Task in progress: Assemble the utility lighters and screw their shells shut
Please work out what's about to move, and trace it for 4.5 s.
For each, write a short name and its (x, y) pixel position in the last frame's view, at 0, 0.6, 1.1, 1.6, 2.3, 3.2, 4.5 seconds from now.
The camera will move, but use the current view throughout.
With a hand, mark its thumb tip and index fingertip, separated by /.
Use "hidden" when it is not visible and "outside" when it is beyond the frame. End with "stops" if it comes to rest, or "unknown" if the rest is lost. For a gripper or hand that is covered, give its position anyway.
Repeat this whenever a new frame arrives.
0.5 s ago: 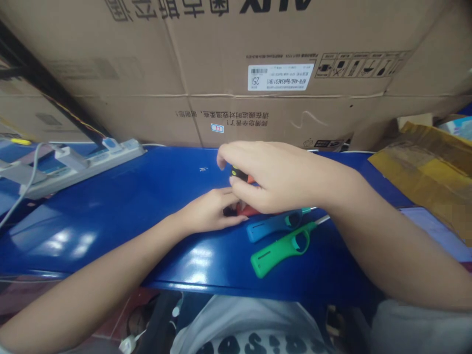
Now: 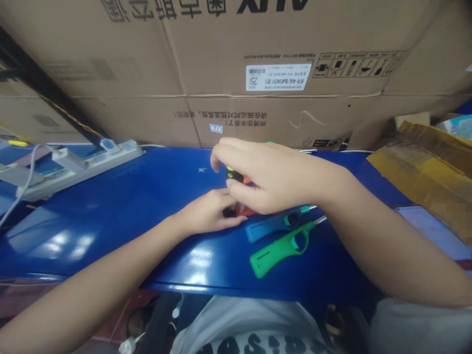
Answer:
black and yellow screwdriver: (234, 178) (240, 184) (243, 183) (249, 182) (281, 169) (279, 173) (280, 173)
red utility lighter: (255, 210) (254, 211) (264, 210) (263, 209) (267, 206) stops
left hand: (244, 219)/(245, 211) (243, 219)/(247, 211) (245, 217)/(249, 205) (244, 218)/(245, 210) (244, 207)/(243, 210) (246, 210)/(241, 212) (248, 210)/(237, 211)
right hand: (229, 181)/(223, 178) (228, 188)/(233, 190) (226, 185)/(234, 183) (235, 183)/(226, 178) (278, 177)/(285, 177) (278, 180)/(283, 184) (279, 180)/(292, 185)

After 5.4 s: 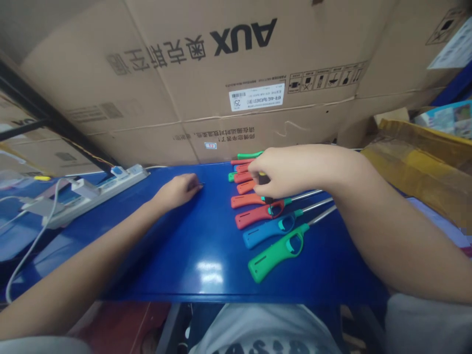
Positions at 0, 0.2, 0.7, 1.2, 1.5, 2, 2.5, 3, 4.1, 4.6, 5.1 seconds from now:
black and yellow screwdriver: (263, 182) (245, 175) (249, 205) (235, 204) (227, 207) (220, 203) (229, 195) (227, 196) (233, 192) stops
green utility lighter: (281, 251) (281, 251) (281, 251) (281, 251) (281, 251) (281, 251) (267, 240) stops
blue utility lighter: (270, 229) (270, 229) (266, 233) (263, 233) (260, 228) (255, 224) (262, 221) (259, 224) (261, 218) stops
left hand: (202, 187)/(196, 189) (208, 187)/(201, 198) (253, 248)/(253, 230) (249, 244)/(249, 231) (243, 238)/(247, 225) (246, 242)/(235, 233) (249, 246)/(241, 232) (240, 230)/(243, 218) (245, 229)/(249, 213) (244, 228)/(248, 215) (245, 228)/(240, 219)
right hand: (265, 189)/(272, 188) (230, 186)/(249, 184) (231, 201)/(247, 208) (216, 203)/(229, 202) (213, 209)/(217, 206) (211, 205)/(213, 200) (225, 194)/(222, 192) (223, 197)/(214, 185) (223, 193)/(225, 188) (223, 194)/(220, 187) (227, 191)/(224, 188)

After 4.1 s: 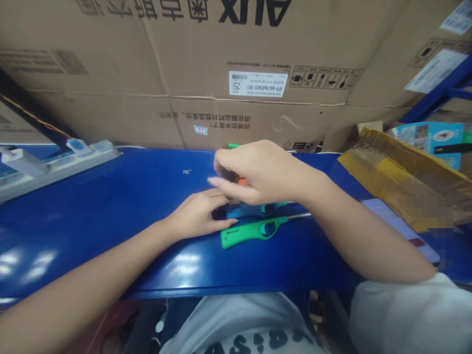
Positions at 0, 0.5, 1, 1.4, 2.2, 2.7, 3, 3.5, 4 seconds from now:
left hand: (234, 221)/(240, 204) (234, 219)/(238, 206) (235, 220)/(230, 210) (234, 221)/(231, 210) (234, 222)/(230, 214) stops
right hand: (221, 179)/(221, 175) (220, 181)/(215, 173) (225, 177)/(220, 174) (224, 180)/(219, 175) (223, 178)/(220, 171) (222, 185)/(212, 167) (221, 188)/(223, 180) (226, 181)/(220, 174) (232, 184)/(216, 173)

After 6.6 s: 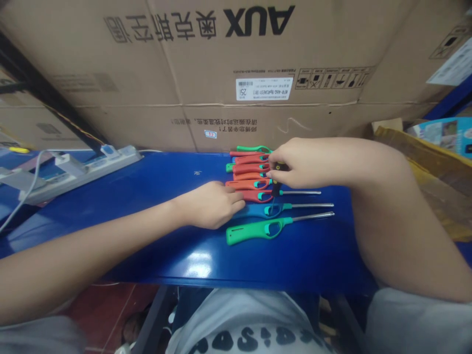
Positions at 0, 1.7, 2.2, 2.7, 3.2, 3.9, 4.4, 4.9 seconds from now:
black and yellow screwdriver: (277, 178) hidden (277, 178) (278, 178) (278, 177) (223, 209) (228, 200) (224, 200)
left hand: (236, 211)/(233, 213) (235, 212)/(228, 215) (239, 210)/(229, 212) (210, 165)/(207, 170) (193, 163)/(193, 166) (238, 240)/(240, 225) stops

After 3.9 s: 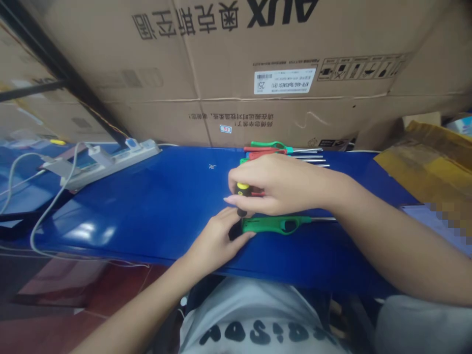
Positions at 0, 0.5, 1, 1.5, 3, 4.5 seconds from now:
black and yellow screwdriver: (243, 200) (249, 191) (243, 191) (240, 196) (243, 192) (245, 197)
right hand: (231, 203)/(246, 202) (235, 193)/(249, 195) (221, 191)/(248, 189) (232, 199)/(229, 187) (233, 195)/(237, 183) (242, 200)/(239, 197)

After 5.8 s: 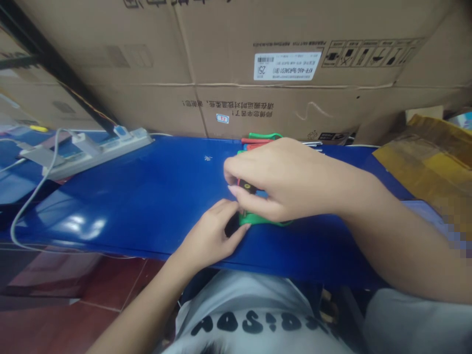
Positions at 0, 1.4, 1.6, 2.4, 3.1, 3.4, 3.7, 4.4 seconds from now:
right hand: (236, 191)/(239, 187) (231, 189)/(238, 187) (233, 187)/(232, 183) (236, 188)/(231, 181) (242, 195)/(241, 193) (239, 190)/(233, 184) (240, 190)/(228, 176) (241, 194)/(237, 184)

